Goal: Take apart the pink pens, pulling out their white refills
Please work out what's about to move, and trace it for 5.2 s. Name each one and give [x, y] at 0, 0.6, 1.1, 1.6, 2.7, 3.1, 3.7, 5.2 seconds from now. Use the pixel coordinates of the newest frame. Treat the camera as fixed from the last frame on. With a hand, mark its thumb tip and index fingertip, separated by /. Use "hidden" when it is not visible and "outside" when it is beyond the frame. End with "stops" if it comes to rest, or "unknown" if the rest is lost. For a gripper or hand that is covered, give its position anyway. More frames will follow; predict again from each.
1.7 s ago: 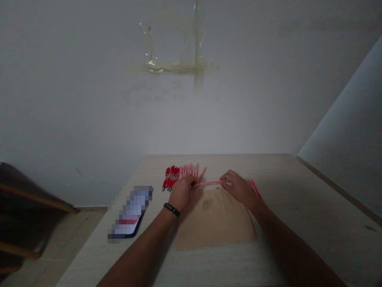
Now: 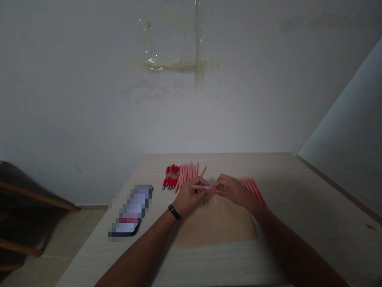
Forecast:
pink pen front barrel: [198, 187] [204, 195] [204, 200] [204, 194] stops
pink pen rear barrel: [210, 188] [216, 192] [216, 197] [216, 193] stops
left hand: [210, 190]/[208, 189] [209, 199]/[206, 196] [206, 205]/[203, 201] [209, 196]/[206, 196] [205, 195]/[205, 194] [206, 195]/[205, 195] [206, 195]/[205, 194] [209, 194]/[206, 194]
right hand: [215, 191]/[215, 191] [218, 194]/[218, 193] [218, 199]/[217, 198] [215, 196]/[216, 197] [215, 194]/[218, 195] stops

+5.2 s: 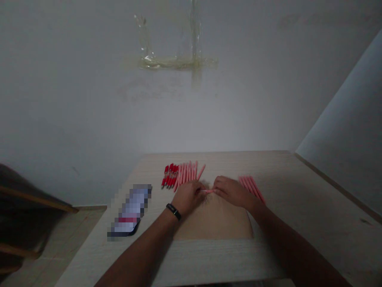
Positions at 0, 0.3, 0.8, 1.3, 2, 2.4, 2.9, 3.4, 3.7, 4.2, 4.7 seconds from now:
pink pen rear barrel: [213, 191] [215, 191] [216, 191] [219, 190] [222, 188] [225, 187] [225, 187] [224, 190] [221, 193] [218, 193] [217, 193]
right hand: [214, 191]/[215, 194] [215, 194]/[216, 192] [217, 193]/[218, 192] [221, 192]/[221, 190] [224, 190]/[221, 188] [227, 189]/[224, 187] [227, 189]/[226, 188] [226, 191]/[223, 190] [223, 194]/[220, 193] [218, 194]/[216, 192] [217, 195]/[215, 193]

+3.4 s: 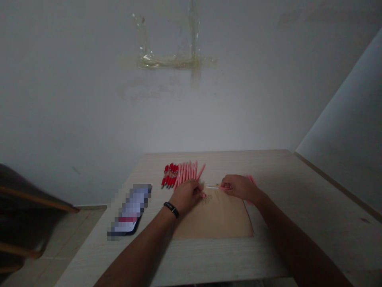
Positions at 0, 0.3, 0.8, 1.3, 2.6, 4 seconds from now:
pink pen rear barrel: [224, 189] [220, 192] [218, 192] [216, 192] [219, 189] [223, 190]
right hand: [226, 190]/[223, 189] [222, 194]/[219, 192] [218, 193]/[215, 192] [216, 194]/[215, 193] [219, 191]/[219, 190] [223, 191]/[222, 189]

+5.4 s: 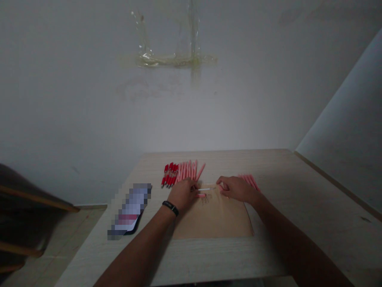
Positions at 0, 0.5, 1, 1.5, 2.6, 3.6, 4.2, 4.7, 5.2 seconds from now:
pink pen front barrel: [200, 195] [200, 195] [200, 195] [200, 195] [199, 196] [202, 194] [204, 193] [205, 193] [206, 189]
pink pen rear barrel: [221, 187] [223, 195] [208, 205] stops
left hand: [199, 191]/[197, 191] [200, 191]/[197, 190] [202, 193]/[198, 192] [198, 191]/[197, 190] [201, 198]/[199, 196] [204, 195]/[199, 194] [207, 195]/[202, 195] [208, 195]/[205, 194] [205, 192]/[202, 190]
right hand: [223, 192]/[219, 186] [221, 191]/[218, 187] [218, 192]/[218, 192] [223, 191]/[221, 190] [222, 194]/[222, 194] [216, 192]/[217, 192] [210, 193]/[212, 194] [209, 194]/[211, 195] [215, 188]/[216, 190]

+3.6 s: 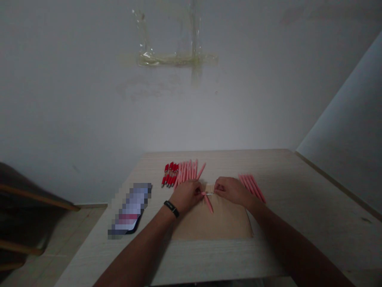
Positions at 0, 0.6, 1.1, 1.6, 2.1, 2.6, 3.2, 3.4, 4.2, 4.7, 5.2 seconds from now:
right hand: [217, 192]/[217, 192] [210, 193]/[213, 194] [209, 194]/[212, 195] [215, 188]/[217, 190] [214, 191]/[217, 193] [214, 193]/[216, 195] [216, 199]/[216, 198] [216, 199]/[216, 198] [217, 199]/[217, 198] [217, 196]/[218, 196] [224, 195]/[222, 194]

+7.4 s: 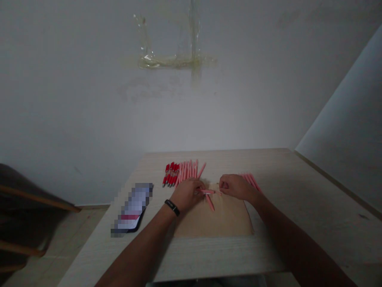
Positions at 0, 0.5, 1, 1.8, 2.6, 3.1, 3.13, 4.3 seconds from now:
pink pen front barrel: [207, 191] [206, 192] [203, 192] [197, 199] stops
left hand: [204, 194]/[204, 192] [203, 194]/[203, 191] [201, 194]/[199, 193] [199, 199]/[195, 198] [185, 180]/[183, 183] [189, 184]/[187, 185] [189, 185]/[187, 186] [205, 202]/[200, 197]
right hand: [224, 190]/[222, 190] [221, 190]/[221, 190] [221, 189]/[221, 188] [220, 190]/[221, 189] [234, 183]/[237, 184] [234, 184]/[237, 184] [234, 184]/[237, 184] [220, 192]/[222, 192]

